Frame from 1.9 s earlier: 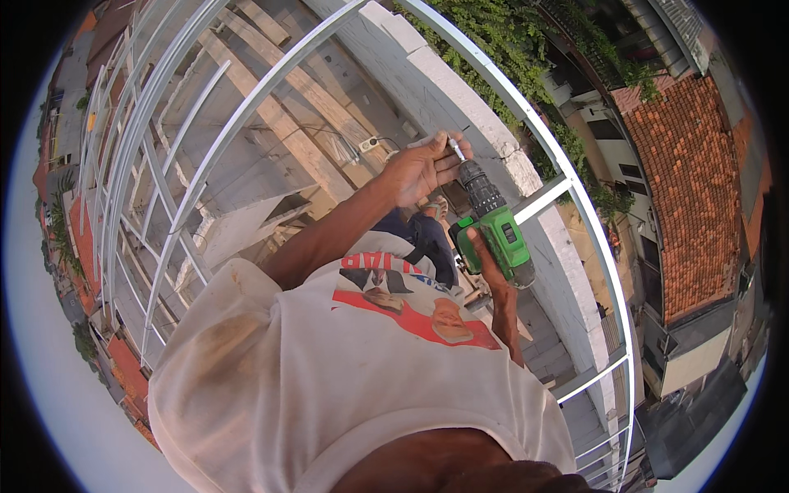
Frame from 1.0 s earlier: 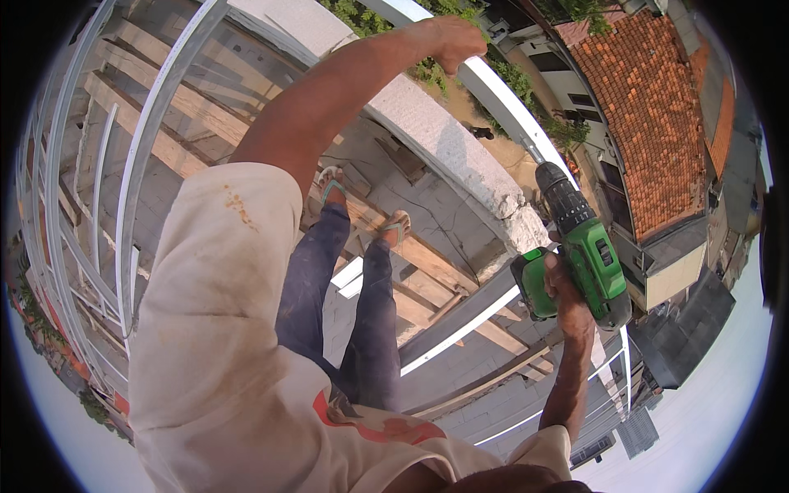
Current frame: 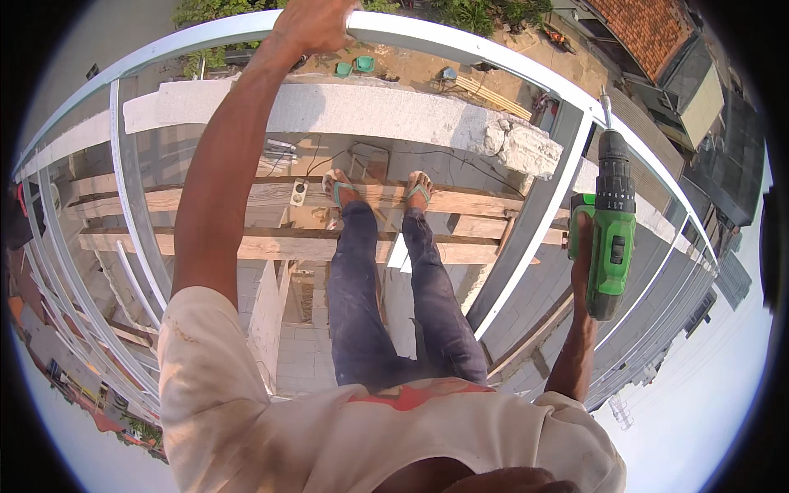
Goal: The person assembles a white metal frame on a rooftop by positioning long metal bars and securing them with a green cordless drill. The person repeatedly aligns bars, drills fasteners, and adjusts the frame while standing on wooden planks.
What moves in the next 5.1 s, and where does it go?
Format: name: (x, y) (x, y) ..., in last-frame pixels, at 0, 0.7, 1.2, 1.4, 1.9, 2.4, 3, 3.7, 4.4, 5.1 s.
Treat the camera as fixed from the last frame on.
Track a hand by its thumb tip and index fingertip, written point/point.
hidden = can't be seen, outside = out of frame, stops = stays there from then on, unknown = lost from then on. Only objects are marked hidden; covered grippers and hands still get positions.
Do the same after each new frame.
green cordless drill: (609, 240) (551, 283) (551, 262) (554, 262) (544, 309) (443, 344) (456, 253) (460, 210) (469, 207) (455, 202)
left hand: (352, 36)/(359, 7) (328, 41)/(339, 10) (317, 36)/(332, 4) (312, 38)/(326, 6) (311, 35)/(319, 5) (326, 30)/(333, 0) (324, 11)/outside outside (319, 24)/(318, 1) (356, 35)/outside
right hand: (583, 221)/(597, 214) (545, 279)/(561, 270) (552, 251)/(578, 246) (558, 252)/(582, 246) (545, 297)/(571, 295) (442, 342)/(468, 326) (422, 230)/(437, 230) (455, 215)/(470, 212) (463, 210)/(472, 212) (435, 56)/(436, 15)

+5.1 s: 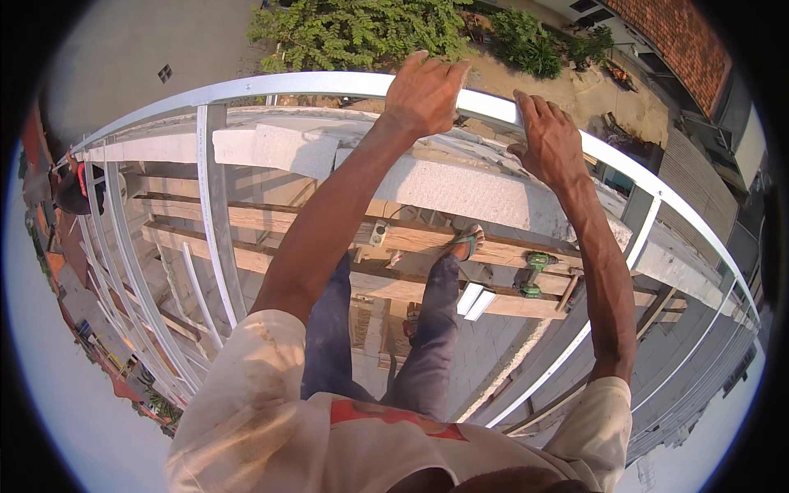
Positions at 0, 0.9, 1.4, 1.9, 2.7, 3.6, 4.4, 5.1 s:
left hand: (452, 107)/(465, 62) (438, 85)/(452, 74) (450, 107)/(473, 88) (448, 101)/(474, 95) (443, 97)/(468, 94) (446, 100)/(469, 96) (497, 133)/(480, 104) (471, 110)/(478, 90)
right hand: (525, 135)/(527, 95) (527, 123)/(523, 106) (526, 127)/(521, 104) (527, 129)/(521, 103) (525, 125)/(520, 110) (525, 125)/(522, 110) (519, 127)/(519, 107) (538, 146)/(554, 93)

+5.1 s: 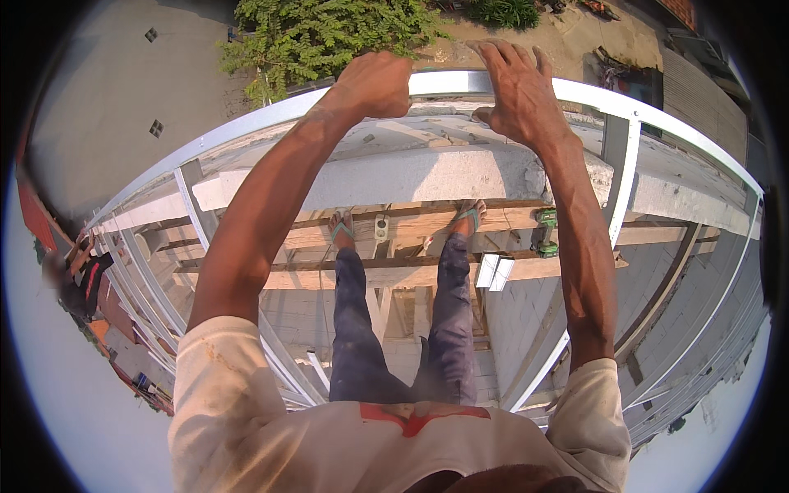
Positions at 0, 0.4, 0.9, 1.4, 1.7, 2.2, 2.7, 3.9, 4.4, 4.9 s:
left hand: (396, 93)/(402, 70) (427, 92)/(430, 76) (465, 92)/(464, 82) (467, 115)/(465, 103) (472, 68)/(464, 88) (468, 84)/(450, 103) (461, 91)/(444, 77) (416, 84)/(415, 56) (422, 83)/(419, 62) (421, 87)/(414, 66)
right hand: (480, 105)/(471, 44) (492, 98)/(488, 69) (512, 101)/(502, 73) (513, 100)/(503, 75) (505, 95)/(495, 72) (497, 96)/(482, 69) (475, 78)/(466, 56) (482, 80)/(470, 53) (486, 82)/(477, 60) (480, 96)/(464, 71)

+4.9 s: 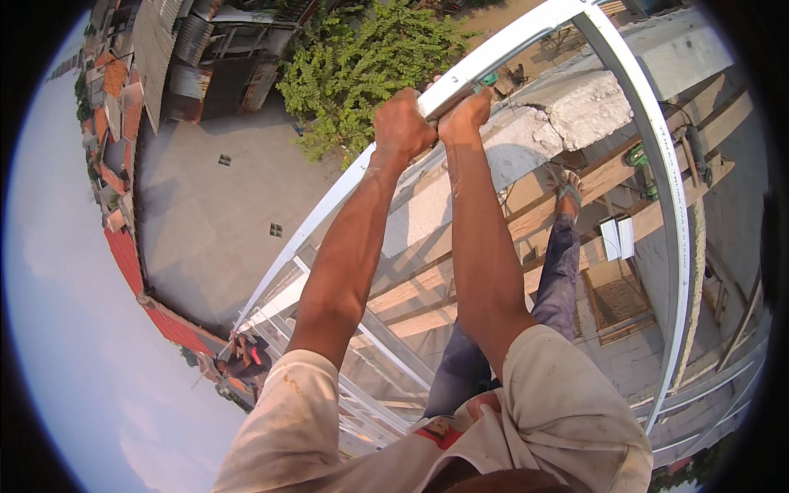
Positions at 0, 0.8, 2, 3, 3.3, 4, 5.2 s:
green cordless drill: (640, 166) (640, 166) (640, 166) (633, 163) (630, 162) hidden (386, 81)
left hand: (429, 117)/(412, 105) (420, 152)/(435, 134) (373, 128)/(379, 112) (292, 141)/(303, 129) (291, 150)/(302, 136) (399, 144)/(394, 128) (411, 110)/(404, 93)
right hand: (485, 89)/(459, 77) (491, 62)/(478, 64) (477, 138)/(466, 125) (632, 176)/(640, 163) (633, 173)/(641, 160) (746, 223)/(748, 202) (405, 139)/(405, 125)

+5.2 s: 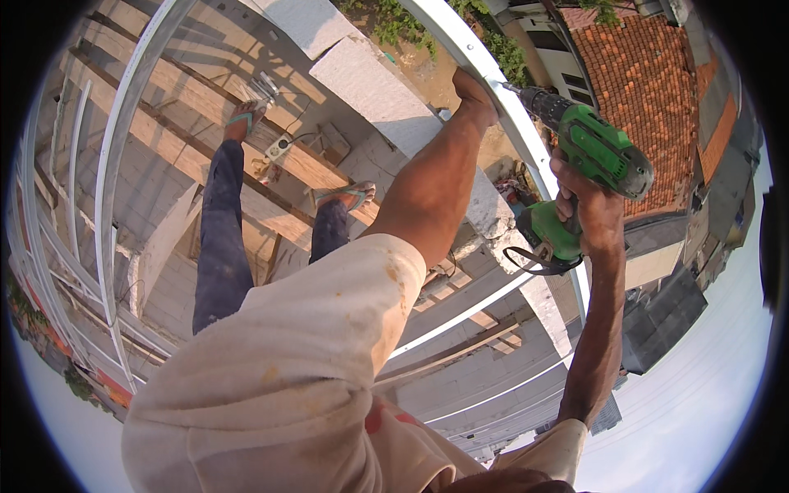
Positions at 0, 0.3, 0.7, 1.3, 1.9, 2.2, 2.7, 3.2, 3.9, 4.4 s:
green cordless drill: (589, 154) (597, 146) (604, 139) (602, 149) (600, 153) (600, 143) (587, 134) (562, 119) (556, 320) (457, 298)
left hand: (467, 65)/(484, 61) (467, 64)/(483, 61) (471, 65)/(486, 63) (478, 70)/(491, 69) (479, 74)/(497, 75) (475, 70)/(494, 71) (475, 72)/(491, 69) (465, 63)/(483, 54) (456, 65)/(476, 57) (361, 57)/(361, 39)
right hand: (555, 164)/(558, 159) (564, 159)/(565, 155) (575, 159)/(579, 159) (578, 166)/(578, 152) (576, 168)/(577, 154) (577, 157)/(577, 145) (566, 152)/(564, 134) (551, 149)/(554, 123) (527, 319)/(545, 302) (435, 307)/(447, 297)

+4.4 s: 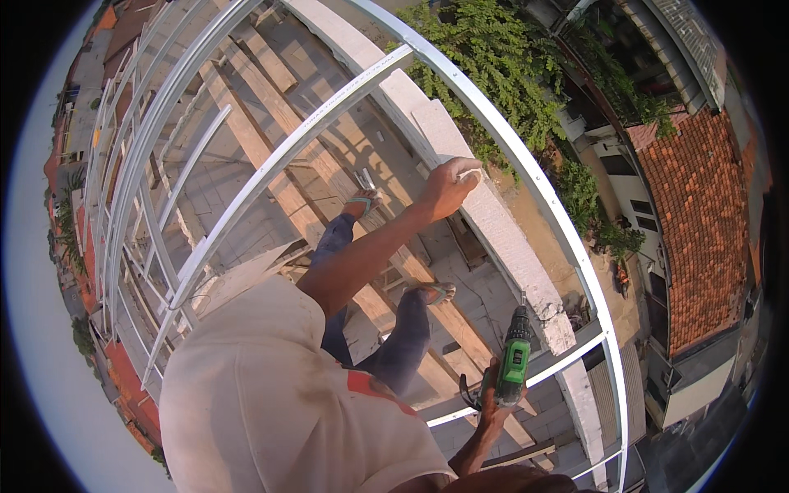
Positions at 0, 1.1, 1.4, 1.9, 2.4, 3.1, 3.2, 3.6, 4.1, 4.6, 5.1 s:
green cordless drill: (512, 366) (447, 156) (456, 161) (458, 174) (457, 183) (452, 187) (450, 186) stops
left hand: (476, 178)/(476, 166) (324, 144)/(318, 136) (328, 146)/(323, 137) (334, 91)/(323, 72) (351, 54)/(371, 33) (354, 62)/(356, 56) (354, 61)/(354, 56) (355, 60)/(356, 47) (352, 61)/(356, 49) (350, 58)/(357, 43) (351, 72)/(358, 40)
right hand: (496, 359)/(505, 356) (458, 155)/(455, 129) (459, 169)/(465, 131) (461, 185)/(473, 142) (462, 192)/(474, 148) (462, 196)/(470, 151) (460, 192)/(468, 150) (458, 187)/(464, 147) (455, 185)/(464, 148) (453, 195)/(465, 145) (453, 200)/(467, 149)

